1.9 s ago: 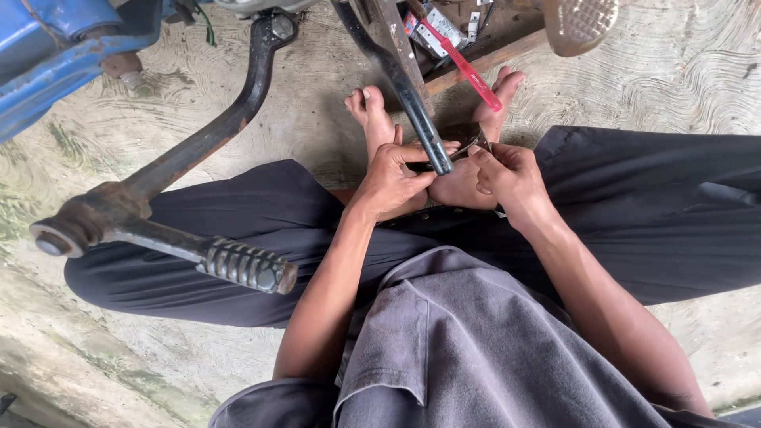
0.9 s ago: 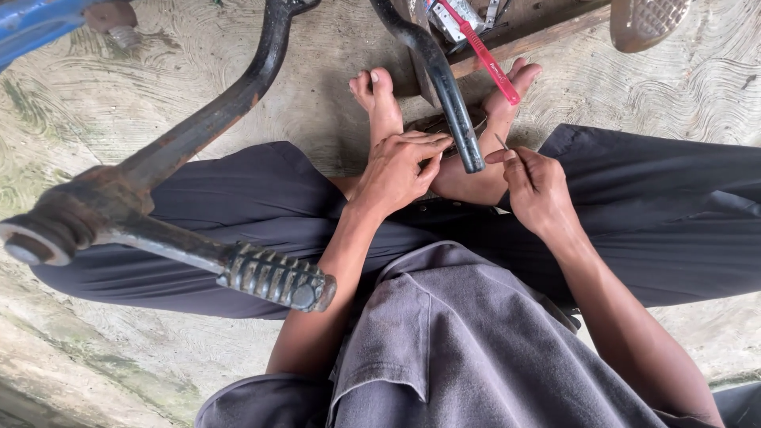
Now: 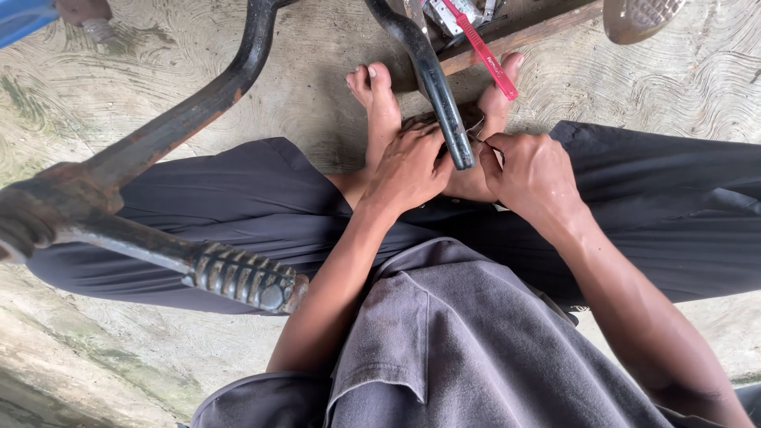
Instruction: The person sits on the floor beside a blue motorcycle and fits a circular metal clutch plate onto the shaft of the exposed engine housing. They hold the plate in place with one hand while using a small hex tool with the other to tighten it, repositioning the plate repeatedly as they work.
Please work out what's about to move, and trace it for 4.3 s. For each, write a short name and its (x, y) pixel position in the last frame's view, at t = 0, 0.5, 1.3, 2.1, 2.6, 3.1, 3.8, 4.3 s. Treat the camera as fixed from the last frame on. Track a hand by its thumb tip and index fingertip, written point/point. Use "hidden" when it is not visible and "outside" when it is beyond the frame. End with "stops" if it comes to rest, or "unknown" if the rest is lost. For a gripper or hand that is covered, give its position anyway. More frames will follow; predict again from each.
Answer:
circular metal clutch plate: (440, 124) (441, 122) (435, 115) (451, 111) (454, 111) (456, 131) (464, 113) (454, 122)
left hand: (451, 154)/(454, 145) (453, 147)/(445, 161) (442, 147)/(438, 159) (466, 130)/(455, 123) (469, 137)/(458, 129) (454, 145)/(453, 134) (448, 148)/(467, 125) (447, 145)/(466, 138)
right hand: (487, 151)/(490, 155) (498, 141)/(501, 153) (481, 143)/(484, 136) (482, 131)/(482, 128) (482, 137)/(481, 136) (495, 135)/(508, 137) (470, 140)/(464, 155) (503, 151)/(492, 169)

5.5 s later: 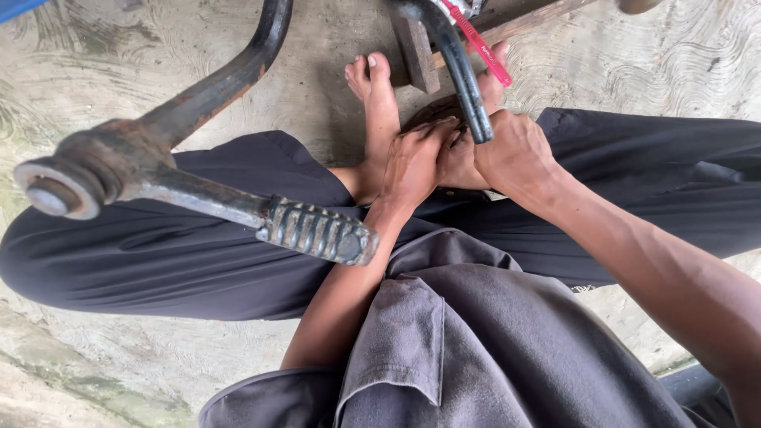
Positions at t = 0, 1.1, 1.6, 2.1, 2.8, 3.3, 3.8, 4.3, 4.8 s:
circular metal clutch plate: (435, 117) (439, 123) (438, 119) (447, 123) (444, 128) (452, 130) (453, 135) (458, 138) (460, 135)
small hex tool: hidden hidden hidden hidden (503, 136) (505, 145) (503, 143) (503, 143) (482, 142)
left hand: (454, 136)/(457, 128) (455, 137)/(458, 128) (456, 135)/(460, 126) (451, 119)/(445, 101) (450, 145)/(466, 126) (451, 148)/(468, 131) (459, 154)/(468, 154) (457, 160)/(471, 147) (464, 152)/(466, 162)
right hand: (482, 134)/(491, 143) (478, 133)/(488, 125) (488, 138)/(490, 131) (489, 143)/(491, 130) (510, 148)/(517, 154) (507, 155)/(504, 158) (519, 154)/(509, 153) (516, 149)/(516, 149) (499, 150)/(504, 158)

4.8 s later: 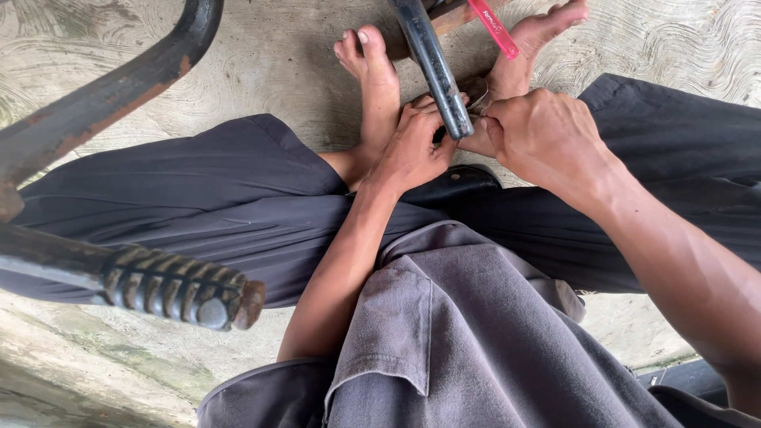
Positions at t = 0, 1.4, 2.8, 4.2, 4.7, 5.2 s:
small hex tool: (480, 115) (494, 114) hidden hidden hidden (507, 101)
left hand: (454, 129)/(456, 142) (453, 125)/(465, 128) (444, 123)/(457, 123) (447, 116)/(452, 111) (449, 118)/(455, 113) (446, 123)/(460, 114)
right hand: (499, 125)/(506, 134) (515, 121)/(532, 134) (484, 122)/(495, 110) (489, 95)/(493, 112) (495, 105)/(497, 108) (507, 105)/(514, 133)

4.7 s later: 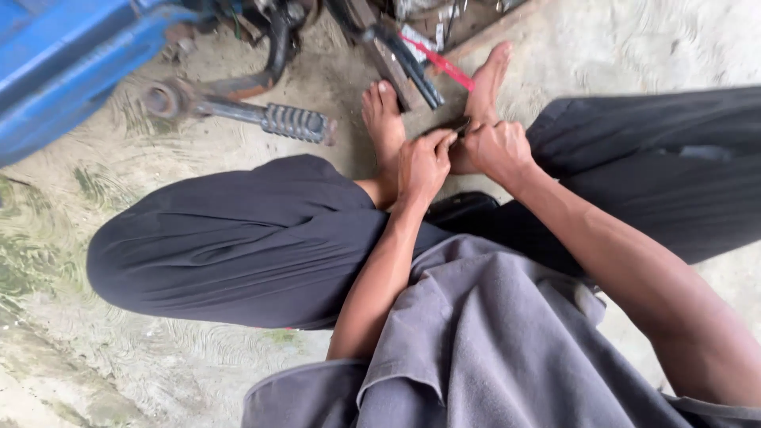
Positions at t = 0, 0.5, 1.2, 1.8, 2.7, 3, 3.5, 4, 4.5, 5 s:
circular metal clutch plate: (447, 132) (465, 125) (475, 112) (462, 124) (461, 133) (459, 136) (459, 132) (465, 125) (474, 111) (476, 101)
left hand: (454, 137)/(457, 135) (454, 135)/(462, 127) (465, 135)/(472, 127) (464, 133)/(480, 116) (475, 145)/(482, 121) (439, 129)/(442, 106) (465, 141)/(475, 127) (455, 119)/(452, 116) (470, 133)/(475, 127) (486, 116)/(481, 109)
right hand: (485, 132)/(487, 135) (494, 121)/(504, 139) (486, 123)/(490, 128) (508, 127)/(502, 131) (497, 131)/(508, 140) (486, 137)/(501, 140) (492, 131)/(497, 136) (494, 130)/(498, 128) (494, 121)/(495, 121) (505, 114)/(506, 124)

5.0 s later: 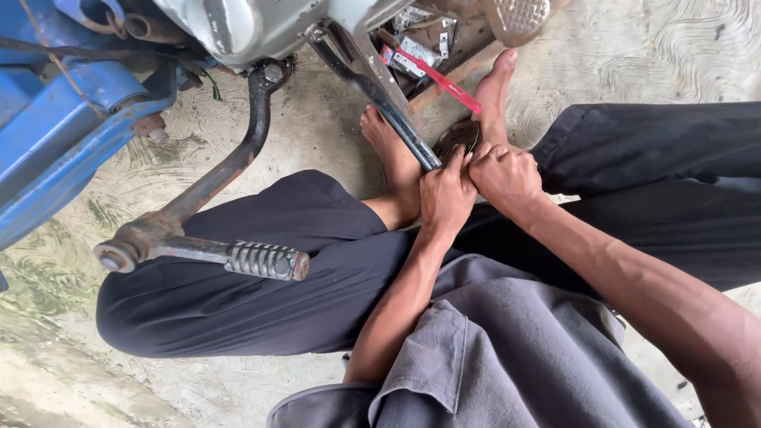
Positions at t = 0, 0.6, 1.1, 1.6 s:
circular metal clutch plate: (458, 141) (458, 162) (459, 187) (445, 246)
left hand: (469, 159)/(465, 148) (473, 172)/(466, 161) (459, 196)/(459, 181) (445, 254)/(448, 241)
right hand: (492, 149)/(494, 159) (497, 168)/(493, 179) (513, 185)/(515, 187) (501, 90)/(502, 89)

